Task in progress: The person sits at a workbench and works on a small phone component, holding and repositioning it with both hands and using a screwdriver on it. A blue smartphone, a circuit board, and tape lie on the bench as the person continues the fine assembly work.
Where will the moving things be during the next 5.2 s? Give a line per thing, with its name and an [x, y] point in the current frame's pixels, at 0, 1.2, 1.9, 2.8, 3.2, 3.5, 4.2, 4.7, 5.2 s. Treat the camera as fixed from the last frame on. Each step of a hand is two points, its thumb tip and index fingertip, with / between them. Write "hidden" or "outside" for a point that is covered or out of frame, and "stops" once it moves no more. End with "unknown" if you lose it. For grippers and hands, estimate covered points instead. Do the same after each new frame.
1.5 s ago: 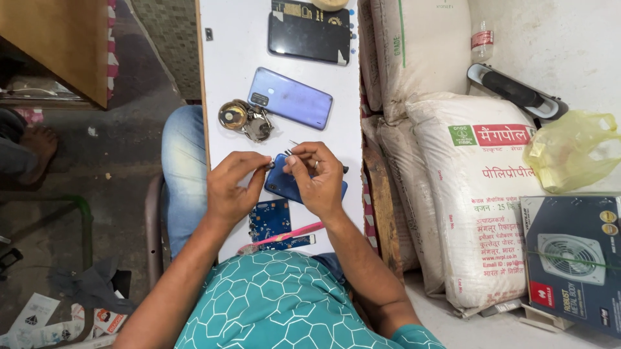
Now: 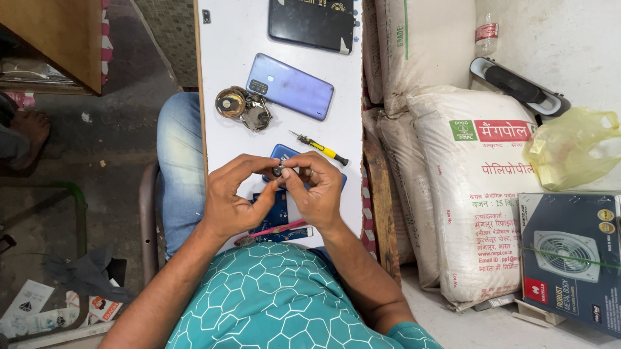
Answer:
small black and silver phone component: [278, 170] [277, 189] [279, 171] [280, 157] [283, 157] [279, 156] [279, 143] stops
left hand: [273, 182]/[275, 162] [275, 199]/[271, 193] [273, 183]/[270, 172] [275, 161]/[283, 149] [277, 157]/[285, 144] [277, 156]/[284, 144] [283, 144]/[281, 131] [285, 139]/[286, 132] [282, 138]/[286, 131]
right hand: [285, 170]/[284, 165] [283, 190]/[286, 187] [282, 177]/[284, 169] [288, 160]/[292, 151] [283, 153]/[283, 140] [278, 148]/[277, 139] [283, 142]/[281, 134] stops

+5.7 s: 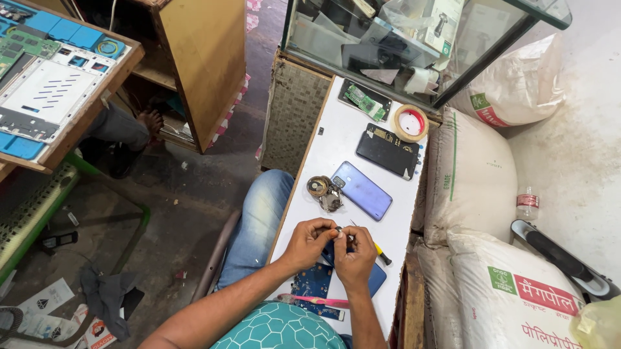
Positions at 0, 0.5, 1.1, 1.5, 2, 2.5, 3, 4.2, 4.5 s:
left hand: [341, 228]/[345, 226] [342, 228]/[346, 226] [342, 228]/[346, 226] [339, 241]/[343, 221] [337, 249]/[337, 231] [334, 250]/[335, 233] [332, 248]/[338, 232] stops
right hand: [339, 228]/[342, 228] [339, 232]/[342, 226] [340, 228]/[338, 227] [343, 235]/[337, 233] [354, 243]/[349, 236] [350, 243]/[350, 236] [345, 243]/[346, 237] stops

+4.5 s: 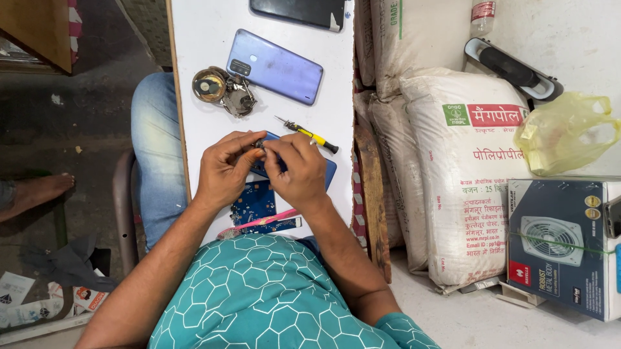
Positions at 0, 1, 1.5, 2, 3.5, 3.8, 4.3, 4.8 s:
left hand: [261, 153]/[265, 134] [259, 155]/[263, 141] [258, 148]/[261, 131] [255, 145]/[261, 128] [257, 151]/[250, 139] [256, 152]/[250, 141] [257, 153]/[254, 142] [259, 156]/[256, 137]

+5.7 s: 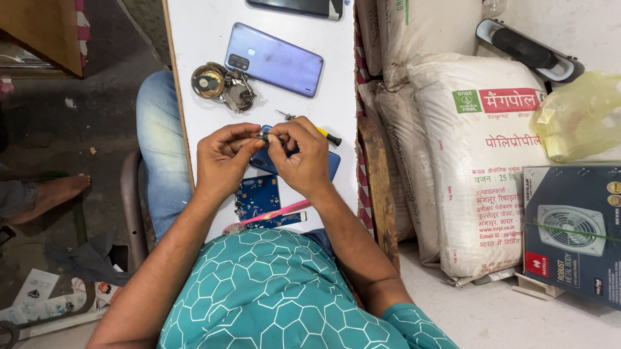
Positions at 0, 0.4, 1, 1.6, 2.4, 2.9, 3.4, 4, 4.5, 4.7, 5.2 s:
small black and silver phone component: [263, 136] [258, 144] [254, 146] [252, 142] [252, 146] [248, 142] [244, 141] [245, 142] [248, 142] stops
left hand: [259, 142]/[258, 127] [256, 146]/[260, 137] [252, 144]/[258, 137] [249, 143]/[253, 136] [251, 143]/[257, 137] [244, 141]/[252, 135] [240, 138]/[247, 135] [242, 141]/[249, 134] [245, 141]/[251, 135] stops
right hand: [271, 139]/[272, 133] [269, 147]/[269, 145] [263, 145]/[263, 145] [262, 146]/[263, 142] [261, 147]/[261, 146] [261, 147]/[262, 142] stops

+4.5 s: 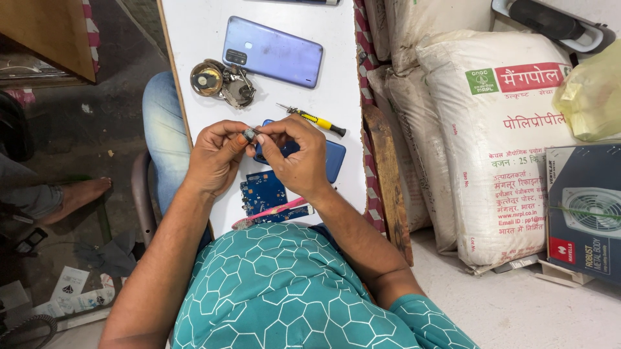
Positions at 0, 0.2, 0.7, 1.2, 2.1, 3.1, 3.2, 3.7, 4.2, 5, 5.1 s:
small black and silver phone component: [249, 134] [250, 135] [252, 135] [266, 131] [271, 117] [272, 121] [272, 122] [273, 126] [264, 126] [271, 136] [271, 136]
left hand: [246, 133]/[253, 127] [248, 134]/[254, 128] [248, 134]/[256, 127] [272, 136]/[274, 119] [267, 119]/[278, 112] [277, 128]/[276, 110] [277, 129]/[274, 111] [278, 131]/[275, 116] [274, 128]/[267, 119] [270, 141]/[262, 120] [268, 142]/[260, 121]
right hand: [260, 137]/[261, 131] [261, 138]/[262, 131] [261, 136]/[260, 129] [275, 131]/[274, 125] [270, 119]/[269, 116] [280, 119]/[280, 114] [280, 120]/[280, 116] [286, 122]/[286, 119] [292, 119]/[291, 114] [288, 135]/[286, 130] [286, 135]/[284, 130]

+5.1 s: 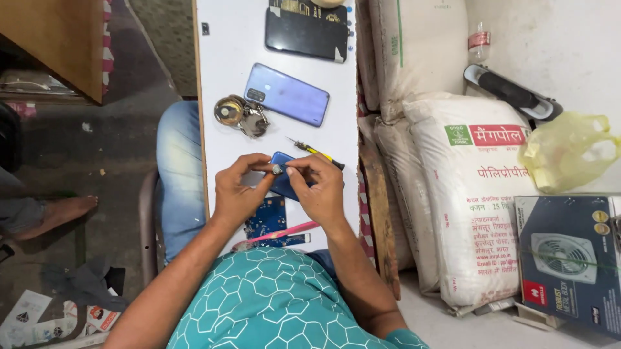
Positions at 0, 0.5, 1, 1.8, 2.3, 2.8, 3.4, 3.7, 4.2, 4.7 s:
left hand: [273, 174]/[268, 155] [273, 174]/[268, 157] [279, 168]/[275, 157] [280, 163]/[276, 147] [281, 165]/[279, 152] [282, 168]/[281, 156] [283, 171]/[282, 160] [281, 173]/[282, 163] [278, 172]/[276, 158] [279, 172]/[275, 160]
right hand: [291, 169]/[290, 164] [288, 172]/[287, 168] [287, 169]/[286, 163] [284, 163]/[281, 157] [282, 164]/[281, 158] [278, 163]/[277, 160] [275, 162]/[276, 164] [276, 164]/[279, 164] [280, 167]/[278, 161] [290, 164]/[289, 161]

